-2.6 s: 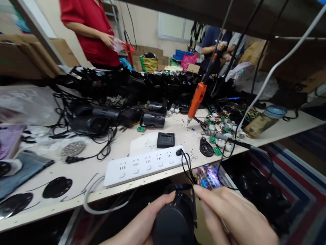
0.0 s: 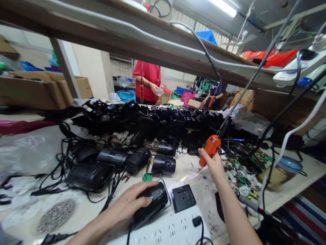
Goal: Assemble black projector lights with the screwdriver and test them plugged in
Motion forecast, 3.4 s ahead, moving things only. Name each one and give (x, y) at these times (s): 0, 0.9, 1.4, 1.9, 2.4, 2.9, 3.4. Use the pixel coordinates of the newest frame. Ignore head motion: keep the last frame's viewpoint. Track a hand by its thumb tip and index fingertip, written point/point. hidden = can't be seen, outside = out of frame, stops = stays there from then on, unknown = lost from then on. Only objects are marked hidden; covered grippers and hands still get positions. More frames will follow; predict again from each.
black projector light with cord: (151, 203) (154, 200) (153, 204) (151, 200) (154, 201) (153, 202) (146, 208)
orange electric screwdriver: hidden (196, 184) (185, 194) (178, 189) (178, 165) (168, 163) (149, 166)
left hand: (148, 200)/(158, 183) (155, 208)/(161, 191) (153, 212)/(161, 192) (153, 212)/(162, 192) (151, 214)/(157, 181) (153, 215)/(160, 192) (144, 226)/(143, 191)

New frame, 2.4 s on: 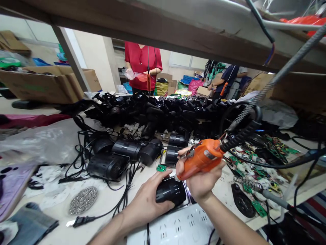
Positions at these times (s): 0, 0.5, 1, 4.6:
black projector light with cord: (171, 192) (170, 193) (164, 198) hidden
orange electric screwdriver: (201, 159) (188, 156) (169, 160) (235, 146)
left hand: (169, 204)/(171, 173) (171, 205)/(176, 183) (163, 215)/(159, 182) unknown
right hand: (225, 161)/(181, 155) (211, 154)/(174, 156) (192, 154)/(151, 157) (232, 236)/(217, 222)

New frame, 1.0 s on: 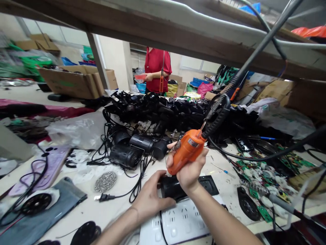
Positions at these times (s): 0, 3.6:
orange electric screwdriver: (185, 151) (243, 148)
right hand: (206, 147)/(169, 148) (235, 227)/(221, 214)

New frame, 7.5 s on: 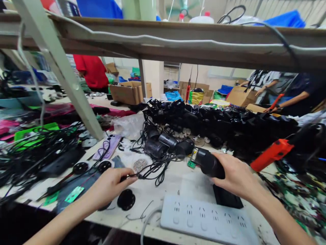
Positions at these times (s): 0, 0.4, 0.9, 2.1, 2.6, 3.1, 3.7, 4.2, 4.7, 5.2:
black projector light with cord: (210, 164) (189, 178) (203, 179) (203, 179) (201, 182) (197, 179) (200, 180) stops
orange electric screwdriver: (271, 155) (271, 155) (271, 155) (271, 155) (271, 155) (271, 155) (250, 158) (247, 172) (233, 170) (231, 152)
left hand: (135, 175)/(134, 180) (126, 168)/(127, 171) (144, 175)/(148, 168) unknown
right hand: (214, 174)/(209, 155) (197, 188)/(186, 168) (161, 172)/(158, 168) (183, 178)/(182, 176) (211, 176)/(207, 166) (238, 168)/(235, 166) (261, 163)/(242, 145) (268, 183)/(229, 160) (248, 175)/(218, 165) (251, 154)/(221, 146)

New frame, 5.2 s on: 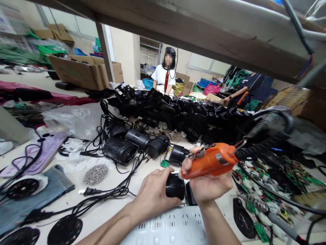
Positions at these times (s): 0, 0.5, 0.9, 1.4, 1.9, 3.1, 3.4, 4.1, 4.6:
black projector light with cord: (175, 186) (174, 187) (168, 189) (160, 193) (162, 194) (167, 189) (170, 185) (168, 184) (166, 185)
orange electric screwdriver: (209, 161) (194, 156) (203, 157) (167, 158) (195, 172) (232, 156) (243, 158) stops
left hand: (178, 201)/(174, 175) (180, 202)/(175, 179) (168, 207)/(170, 170) (156, 208)/(159, 174) (157, 209)/(162, 182) (158, 206)/(160, 180) (165, 205)/(161, 175) (160, 203)/(159, 170) (162, 202)/(158, 170)
right hand: (230, 165)/(197, 152) (210, 156)/(182, 150) (227, 156)/(185, 147) (184, 155)/(159, 150) (213, 169)/(174, 159) (244, 153)/(223, 146) unknown

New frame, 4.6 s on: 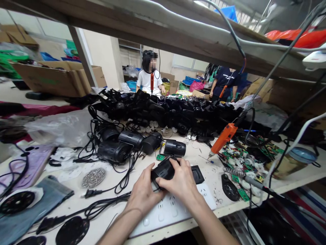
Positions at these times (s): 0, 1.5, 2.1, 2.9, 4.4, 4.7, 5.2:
black projector light with cord: (164, 172) (163, 171) (147, 159) (101, 109) (169, 233) (168, 235) (162, 212)
left hand: (161, 188)/(155, 164) (160, 188)/(150, 169) (131, 145)/(147, 157) (46, 83)/(115, 103) (161, 232)/(175, 232) (159, 233)/(175, 232) (153, 210)/(167, 210)
right hand: (160, 178)/(169, 159) (181, 169)/(185, 159) (154, 159)/(158, 148) (78, 223)/(76, 216) (207, 191)/(204, 193) (206, 191)/(204, 192) (208, 192)/(203, 190)

